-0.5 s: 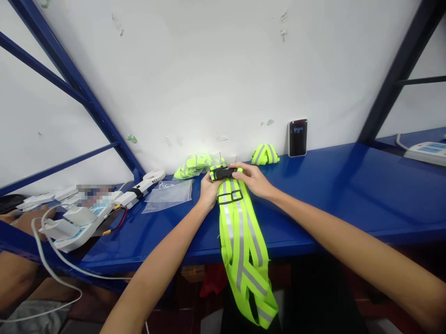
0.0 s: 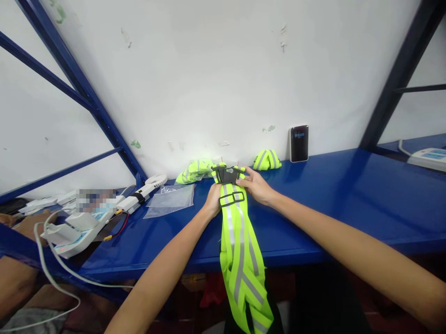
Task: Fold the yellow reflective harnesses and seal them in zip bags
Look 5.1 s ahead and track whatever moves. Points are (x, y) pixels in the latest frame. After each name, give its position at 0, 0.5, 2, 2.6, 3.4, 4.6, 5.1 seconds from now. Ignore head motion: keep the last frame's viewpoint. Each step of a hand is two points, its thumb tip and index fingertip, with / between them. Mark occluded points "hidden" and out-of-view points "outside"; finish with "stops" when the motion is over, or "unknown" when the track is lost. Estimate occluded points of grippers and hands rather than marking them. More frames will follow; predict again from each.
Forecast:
yellow reflective harness: (239, 239) (238, 240) (241, 247) (236, 242) (237, 230) (241, 216) (241, 214)
left hand: (230, 181)/(233, 181) (221, 181)/(227, 179) (235, 189)/(227, 177) (234, 186)/(236, 184) (241, 193)/(240, 189) (241, 196)/(240, 191) (241, 194)/(237, 188)
right hand: (236, 182)/(234, 169) (237, 179)/(238, 167) (240, 184)/(235, 171) (240, 181)/(239, 165) (246, 185)/(240, 179) (238, 185)/(238, 173) (240, 189)/(228, 176)

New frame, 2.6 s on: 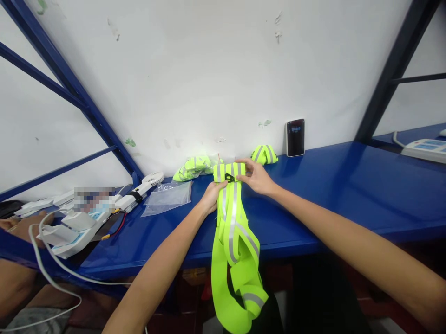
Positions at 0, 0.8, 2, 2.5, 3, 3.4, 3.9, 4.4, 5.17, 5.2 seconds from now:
yellow reflective harness: (233, 237) (234, 226) (238, 211) (238, 210) (234, 207) (231, 196) (234, 186) (238, 187) (233, 185) (233, 185)
left hand: (231, 182)/(233, 180) (237, 189)/(237, 184) (238, 191)/(237, 187) (237, 190)/(233, 184) (234, 189)/(232, 181) (225, 179)/(227, 175) (222, 174)/(233, 175) (238, 186)/(239, 186) (240, 187)/(238, 190) (240, 188)/(237, 190)
right hand: (237, 177)/(235, 161) (242, 181)/(236, 175) (234, 181)/(234, 169) (237, 184)/(224, 172) (233, 192)/(226, 175) (231, 193)/(228, 172) (237, 178)/(239, 160) (237, 177)/(240, 164) (235, 176)/(238, 161) (235, 176)/(238, 161)

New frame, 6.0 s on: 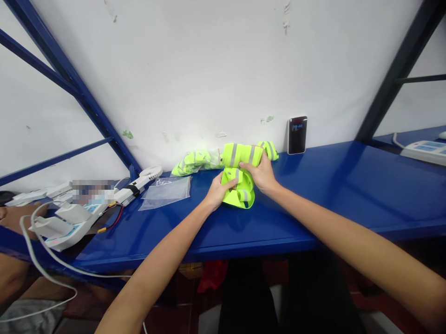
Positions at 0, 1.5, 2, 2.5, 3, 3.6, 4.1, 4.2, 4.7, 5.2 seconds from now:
yellow reflective harness: (239, 173) (237, 178) (237, 179) (238, 178) (238, 177) (237, 182) (226, 182) (227, 180) (230, 177) (237, 166)
left hand: (239, 180)/(235, 175) (246, 187)/(234, 179) (243, 185)/(233, 178) (244, 192)/(232, 171) (241, 186)/(222, 166) (242, 189)/(237, 181) (228, 182)/(220, 176) (230, 183)/(222, 173) (232, 183)/(215, 159) (231, 177)/(227, 167)
right hand: (241, 163)/(249, 149) (239, 172)/(241, 158) (239, 170)/(243, 158) (240, 169)/(247, 158) (241, 169)/(242, 154) (240, 173)/(236, 160) (236, 177)/(232, 170) (237, 178)/(233, 165) (233, 184)/(233, 163) (240, 169)/(245, 156)

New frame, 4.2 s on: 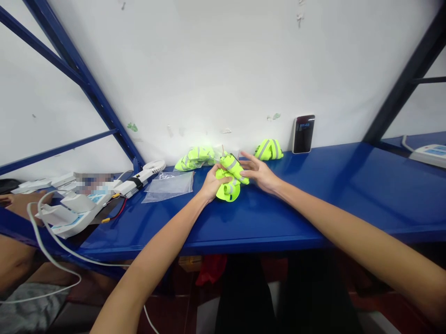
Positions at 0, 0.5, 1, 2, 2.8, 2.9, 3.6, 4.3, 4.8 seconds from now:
yellow reflective harness: (231, 176) (234, 174) (242, 162) (245, 159) (245, 160) (246, 159) (241, 170) (243, 174) (239, 176)
left hand: (234, 179)/(226, 170) (235, 179)/(219, 154) (235, 173)/(231, 163) (228, 167)/(229, 165) (236, 172)/(237, 173) (237, 173)/(237, 175) (240, 177)/(238, 187) (245, 188)/(240, 161) (236, 178)/(236, 165)
right hand: (241, 175)/(237, 161) (237, 181)/(237, 160) (244, 165)/(249, 153) (248, 162)/(257, 153) (249, 160)/(257, 150) (249, 161)/(256, 150) (247, 174)/(239, 157) (249, 175)/(239, 161) (242, 178)/(236, 166)

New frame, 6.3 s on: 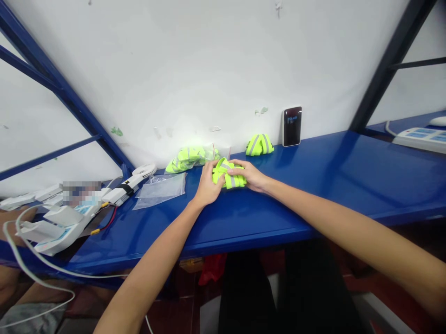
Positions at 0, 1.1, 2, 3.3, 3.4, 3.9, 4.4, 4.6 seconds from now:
yellow reflective harness: (229, 173) (230, 176) (245, 165) (237, 172) stops
clear zip bag: (162, 189) (162, 189) (164, 190) (204, 178) (206, 178) (204, 177) (205, 173) (205, 173)
left hand: (225, 174)/(222, 163) (223, 174)/(226, 161) (190, 179)/(189, 183) (233, 180)/(230, 173) (237, 187)/(232, 167) (236, 186)/(228, 161) (235, 180)/(234, 160) (235, 182)/(234, 160)
right hand: (227, 173)/(225, 166) (227, 165)/(228, 164) (243, 156)/(255, 157) (235, 161)/(247, 162) (237, 158)/(249, 161) (236, 159)/(244, 163) (239, 156)/(246, 162) (235, 159)/(245, 164)

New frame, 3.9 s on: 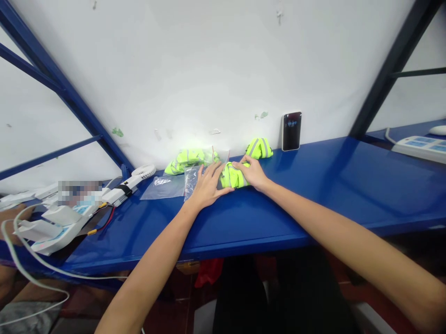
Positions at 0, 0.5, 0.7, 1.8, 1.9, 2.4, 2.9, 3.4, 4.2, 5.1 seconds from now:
yellow reflective harness: (235, 175) (237, 173) (235, 175) (230, 177) (232, 178) (233, 176) (230, 176) (228, 177) (227, 178) (226, 182)
right hand: (234, 163)/(242, 167) (237, 160)/(244, 166) (234, 163)/(243, 168) (229, 165)/(236, 169) (229, 164)/(236, 169) (231, 162)/(235, 166) (227, 178)/(227, 167) (228, 176)/(226, 165) (229, 183)/(227, 169) (227, 184)/(230, 171)

